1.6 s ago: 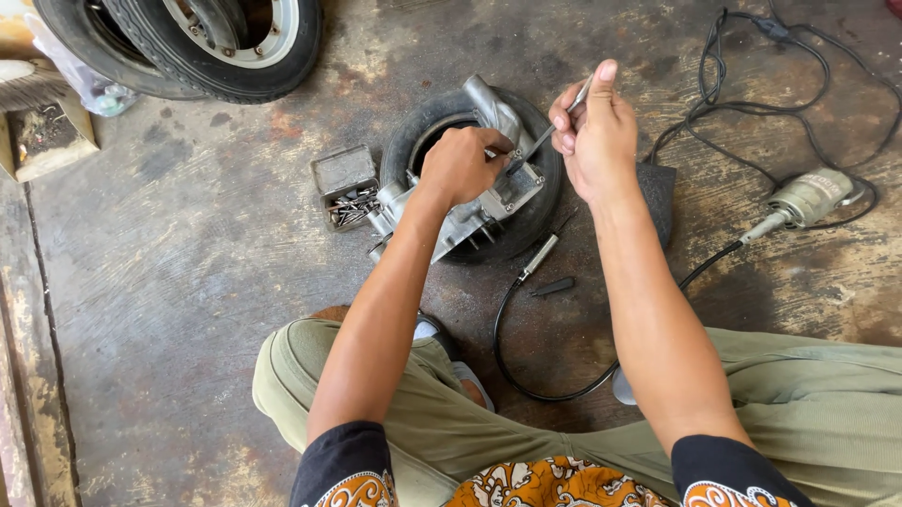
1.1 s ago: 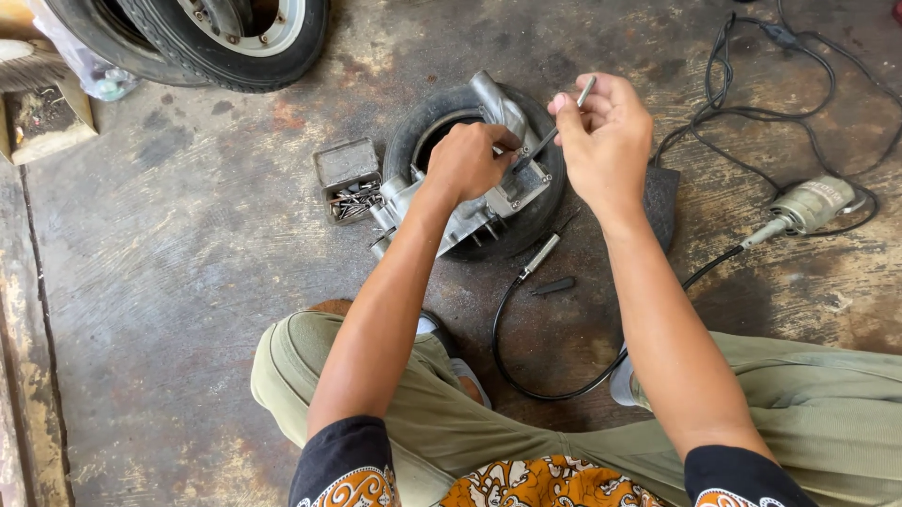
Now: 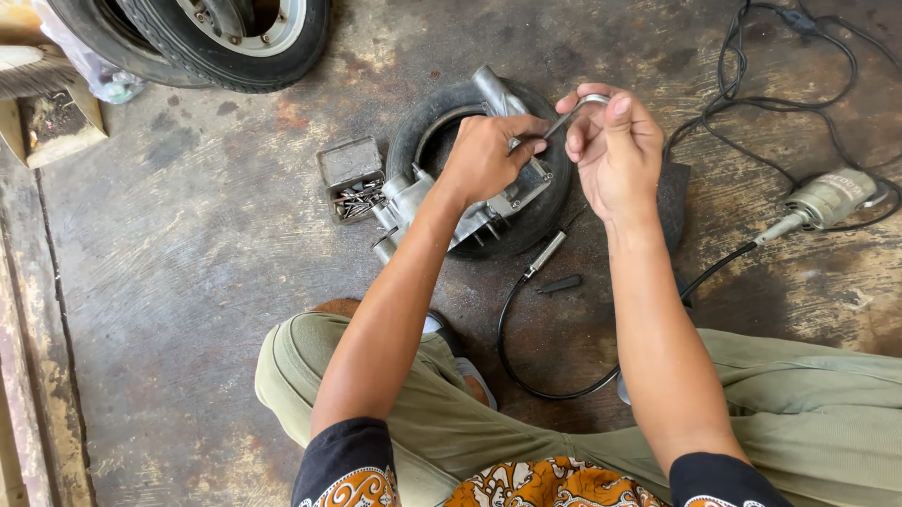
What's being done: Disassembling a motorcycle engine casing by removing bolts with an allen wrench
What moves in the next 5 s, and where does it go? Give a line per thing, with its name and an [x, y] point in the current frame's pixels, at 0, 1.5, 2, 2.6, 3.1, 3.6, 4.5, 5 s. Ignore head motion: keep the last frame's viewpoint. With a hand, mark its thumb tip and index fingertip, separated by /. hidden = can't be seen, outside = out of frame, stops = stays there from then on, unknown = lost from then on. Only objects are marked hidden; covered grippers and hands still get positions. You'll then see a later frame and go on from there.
L-shaped allen wrench: [561, 121] [569, 122] [580, 108] [555, 131] [571, 120] [571, 122] [554, 131] [565, 121]
right hand: [622, 97]/[588, 91] [613, 106]/[581, 96] [568, 105]/[589, 59] [577, 128]/[559, 146] [573, 110]/[588, 95] [643, 91]/[585, 100] [568, 114]/[547, 109] [628, 100]/[595, 81]

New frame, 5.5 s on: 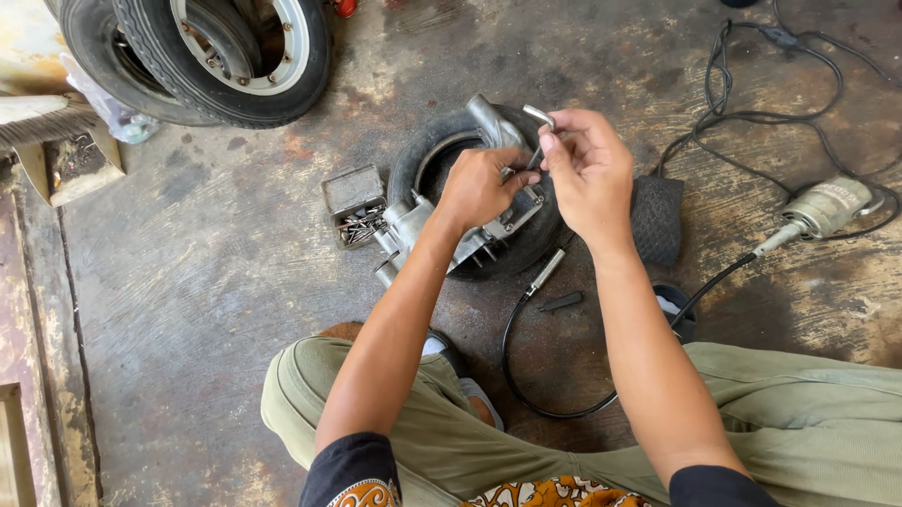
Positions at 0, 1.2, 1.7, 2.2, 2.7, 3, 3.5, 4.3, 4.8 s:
left hand: [532, 180]/[530, 170] [528, 177]/[535, 169] [535, 183]/[529, 169] [527, 177]/[530, 165] [527, 179]/[529, 168] [523, 181]/[528, 174] [524, 178]/[529, 171] [513, 198]/[517, 157] [500, 178]/[508, 161]
right hand: [545, 137]/[551, 117] [537, 153]/[548, 150] [537, 153]/[545, 149] [536, 154]/[543, 150] [536, 155]/[541, 151] [536, 151]/[538, 148] [539, 152]/[541, 149] [535, 153]/[529, 148] [535, 157]/[535, 154]

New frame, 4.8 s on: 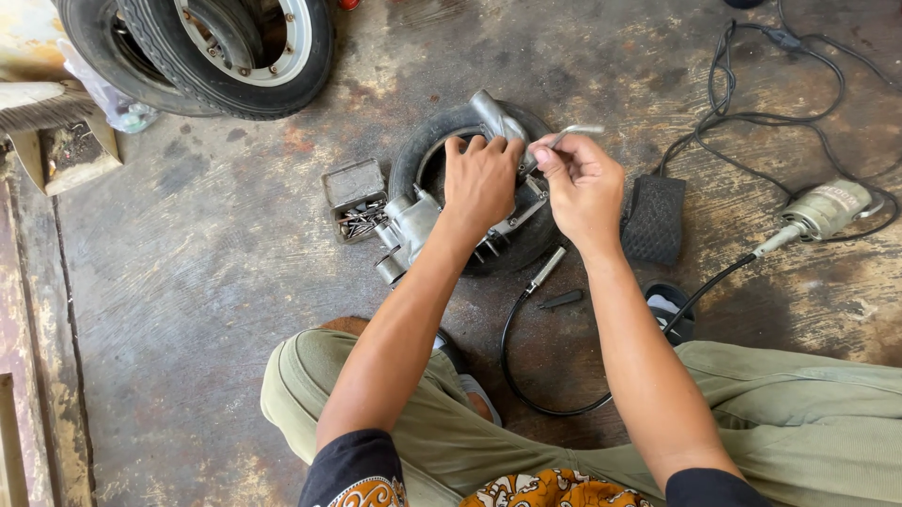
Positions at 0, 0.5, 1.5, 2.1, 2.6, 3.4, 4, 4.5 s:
right hand: [539, 150]/[539, 147] [540, 144]/[538, 140] [542, 145]/[542, 143] [540, 145]/[538, 144] [542, 147]/[544, 144] [545, 144]/[538, 145] [549, 141]/[539, 139] [560, 136]/[551, 129]

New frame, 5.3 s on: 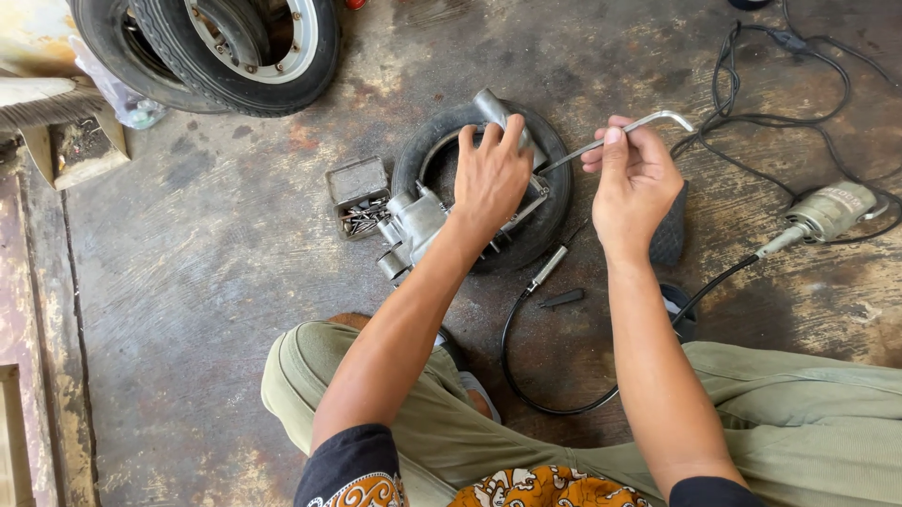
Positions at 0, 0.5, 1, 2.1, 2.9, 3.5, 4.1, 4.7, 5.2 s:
L-shaped allen wrench: [609, 139] [614, 141] [614, 140] [618, 142] [630, 147] [616, 191] [610, 194] [612, 154] [579, 149]
silver engine casing: [455, 213] [458, 210] [459, 204] [458, 205] [474, 204] [474, 204] [474, 204] [474, 204] [470, 171]
square metal intake housing: [524, 197] [524, 196] [526, 192] [523, 194] [519, 182] stops
left hand: [517, 158]/[516, 159] [515, 168]/[512, 172] [517, 165]/[514, 168] [517, 165]/[520, 165] [518, 233]/[513, 221] [531, 276]/[529, 270] [492, 297]/[492, 293] [475, 285]/[468, 298] [537, 219]/[486, 156]
right hand: [619, 131]/[611, 121] [619, 135]/[614, 126] [619, 134]/[613, 125] [622, 138]/[616, 128] [639, 138]/[632, 129] [622, 176]/[614, 173] [614, 183]/[607, 174] [632, 138]/[636, 128] [595, 138]/[582, 140]

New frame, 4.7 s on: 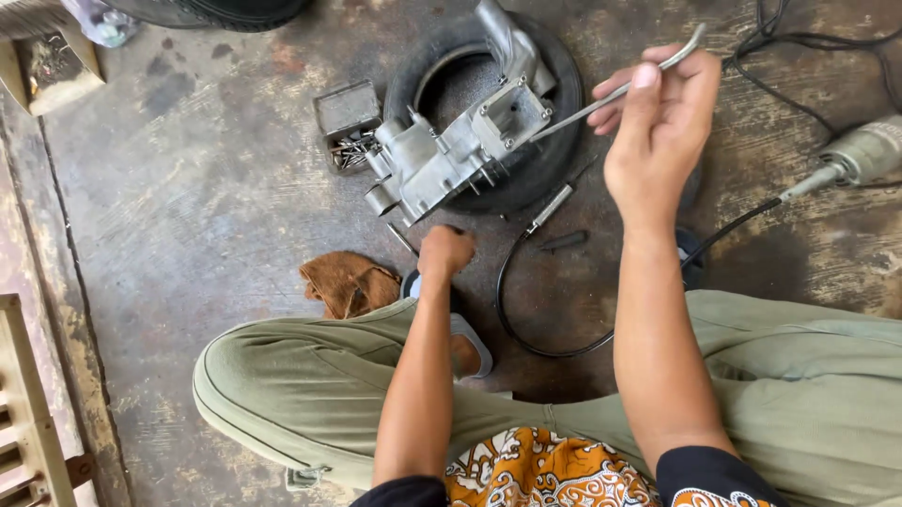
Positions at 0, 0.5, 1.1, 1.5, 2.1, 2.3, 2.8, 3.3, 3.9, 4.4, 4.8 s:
L-shaped allen wrench: [620, 93] [580, 86] [638, 67] [582, 109] [552, 130] [545, 133] [523, 137] [513, 137] [495, 138] [510, 141] [524, 148]
silver engine casing: [454, 146] [448, 115] [425, 103] [430, 97] [461, 78] [460, 78] [444, 84] [430, 94] [427, 96] stops
square metal intake housing: [512, 115] [507, 118] [498, 110] [490, 136] stops
left hand: [469, 236]/[462, 249] [532, 168]/[473, 91] [513, 153]/[485, 92] [493, 179]/[487, 107] [498, 168]/[485, 105] [497, 169]/[488, 104] [501, 171]/[491, 104] [498, 174]/[489, 107] [502, 171]/[487, 107] stops
right hand: [647, 71]/[655, 57] [600, 71]/[585, 73] [703, 58]/[676, 56] [620, 100]/[599, 103] [559, 126]/[543, 134] [548, 126]/[535, 132] [509, 131]/[520, 145] [509, 129]/[516, 104] [510, 141]/[489, 163] [537, 155]/[532, 128] [581, 135]/[532, 126]

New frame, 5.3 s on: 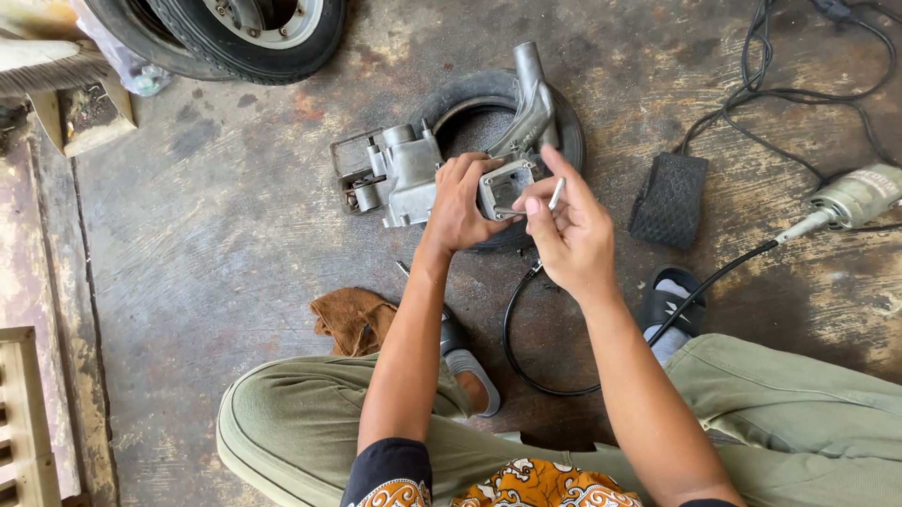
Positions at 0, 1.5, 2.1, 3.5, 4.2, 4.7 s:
L-shaped allen wrench: [538, 208] [543, 207] [539, 207] [544, 190] [643, 118] [546, 234]
silver engine casing: [447, 161] [445, 160] [446, 160] [445, 157] [475, 161] [475, 161]
square metal intake housing: [509, 189] [512, 186] [510, 186] [514, 176] [430, 133] [390, 200]
left hand: [516, 222]/[501, 163] [517, 221]/[507, 160] [519, 223]/[507, 159] [531, 216]/[512, 150] [473, 172]/[406, 113] [431, 215]/[370, 180]
right hand: [532, 200]/[544, 154] [519, 205]/[527, 201] [521, 205]/[515, 201] [540, 192]/[525, 172] [672, 94]/[652, 79] [563, 212]/[556, 222]

